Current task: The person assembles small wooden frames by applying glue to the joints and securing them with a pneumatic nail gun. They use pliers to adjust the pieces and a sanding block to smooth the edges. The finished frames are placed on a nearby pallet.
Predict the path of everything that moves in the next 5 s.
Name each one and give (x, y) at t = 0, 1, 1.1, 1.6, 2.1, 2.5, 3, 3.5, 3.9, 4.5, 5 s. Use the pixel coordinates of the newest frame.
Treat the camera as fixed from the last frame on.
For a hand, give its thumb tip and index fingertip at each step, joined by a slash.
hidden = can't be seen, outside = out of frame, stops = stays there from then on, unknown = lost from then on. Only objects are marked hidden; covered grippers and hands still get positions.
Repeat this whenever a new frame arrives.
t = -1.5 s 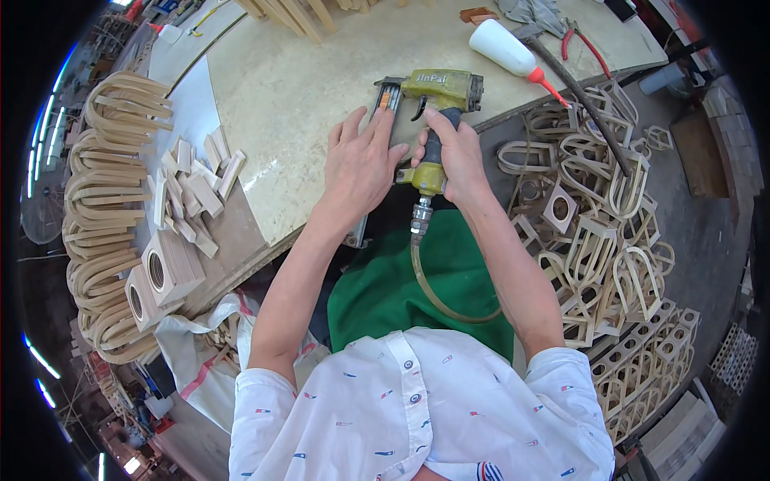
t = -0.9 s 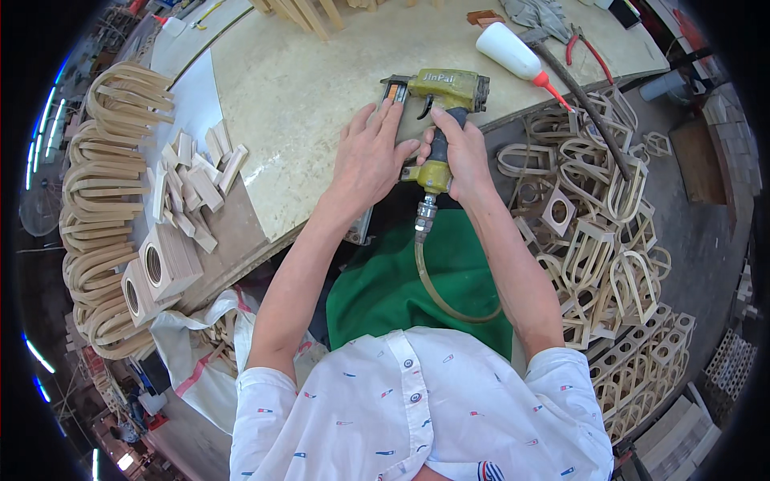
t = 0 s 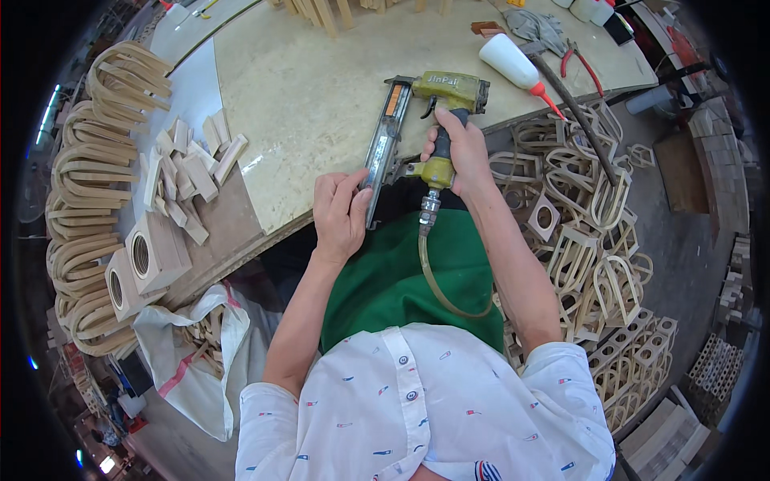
green pneumatic nail gun: (436, 115) (427, 62) (432, 54) stops
bundle of bent wooden arches: (128, 78) (128, 78) (128, 78) (128, 78) (128, 78) (116, 87) (123, 83) (138, 64) (200, 21) (233, 10) (233, 19)
left hand: (363, 189)/(363, 173) (326, 217)/(319, 202) (307, 263)/(299, 249) (308, 318)/(306, 308) (216, 297)/(206, 282) (148, 94)/(120, 117) (155, 73)/(124, 109) (168, 59)/(142, 75) (240, 36)/(209, 45) (275, 55)/(245, 47) (272, 80)/(251, 72)
right hand: (440, 109)/(438, 120) (435, 52)/(438, 68) (439, 45)/(445, 58) (446, 53)/(450, 36) (334, 156)/(327, 136) (323, 170)/(318, 155) (326, 177)/(320, 163) (324, 175)/(318, 163) (324, 165)/(318, 158) stops

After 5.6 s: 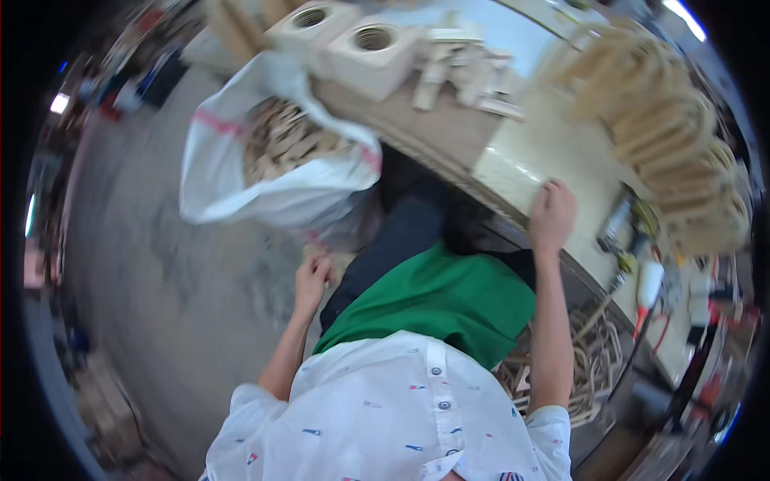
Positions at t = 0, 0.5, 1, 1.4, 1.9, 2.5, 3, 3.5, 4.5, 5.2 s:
white woven sack of wood pieces: (283, 150) (277, 154) (274, 151) (278, 151) (281, 156) (276, 179) (300, 180) stops
left hand: (326, 259)/(326, 252) (322, 203)/(270, 209) (319, 187)/(263, 194) (323, 191)/(299, 188) (316, 242)/(298, 218) (266, 375)/(269, 372) (356, 362)/(364, 364) (270, 351)/(275, 346) (316, 387)/(314, 384) outside
right hand: (545, 191)/(546, 186) (536, 186)/(537, 182) (534, 191)/(535, 186) (542, 196)/(541, 190) (483, 191)/(475, 193) (304, 186)/(307, 184) (238, 188)/(243, 189) (170, 273)/(170, 272) (312, 473)/(317, 468) outside

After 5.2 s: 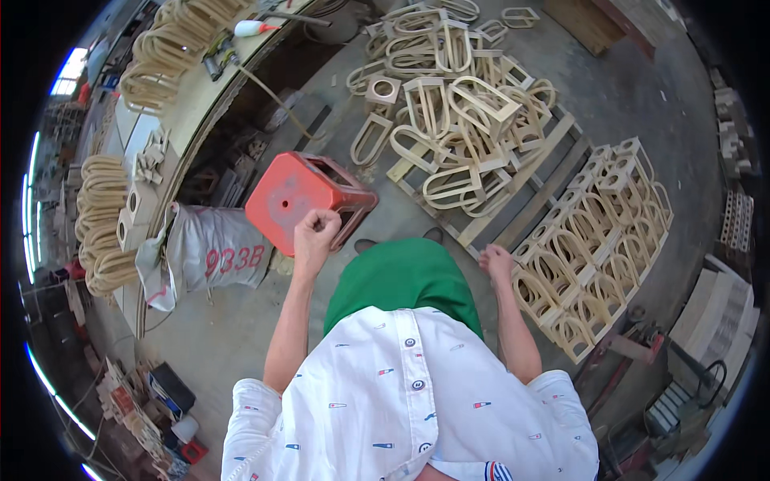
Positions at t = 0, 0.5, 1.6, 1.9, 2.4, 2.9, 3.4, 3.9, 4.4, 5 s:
red plastic stool: (301, 202) (301, 202) (301, 202) (301, 202) (301, 202) (300, 202) (301, 201) (295, 203) (286, 220) (273, 205)
left hand: (335, 221)/(336, 219) (349, 221)/(349, 224) (380, 244)/(389, 197) (355, 247)/(377, 208) (317, 250)/(310, 247) (307, 218)/(296, 209) (297, 218)/(287, 216) (291, 224)/(280, 221) (276, 239)/(266, 243) (293, 257)/(292, 255)
right hand: (488, 247)/(483, 246) (377, 201)/(367, 193) (377, 234)/(378, 240) (381, 243)/(384, 246) (507, 323)/(504, 324) (476, 329)/(475, 327) (444, 311)/(442, 310) (456, 308)/(455, 307) (450, 311)/(448, 309) (448, 281)/(446, 280)

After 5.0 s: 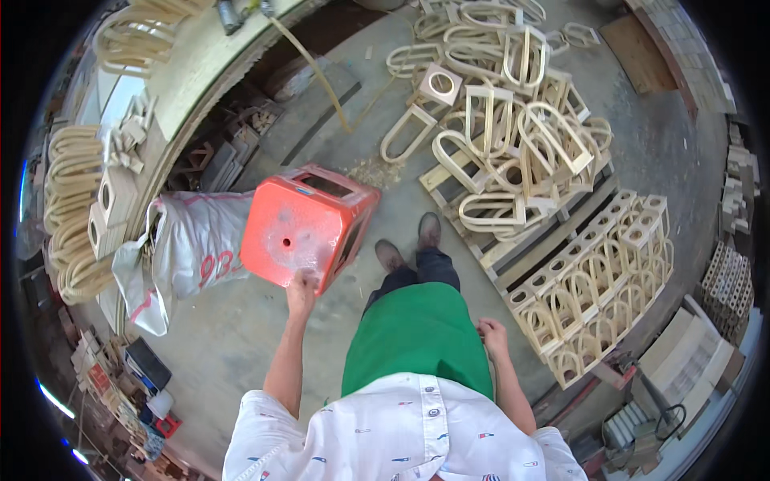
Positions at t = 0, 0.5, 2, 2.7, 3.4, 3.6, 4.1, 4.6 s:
left hand: (312, 279)/(311, 276) (340, 293)/(340, 290) (321, 14)/(332, 8) unknown
right hand: (482, 323)/(478, 320) (509, 255)/(505, 253) (471, 146)/(467, 146) (494, 223)/(488, 219) (490, 228)/(484, 233) (485, 214)/(479, 217) outside unknown

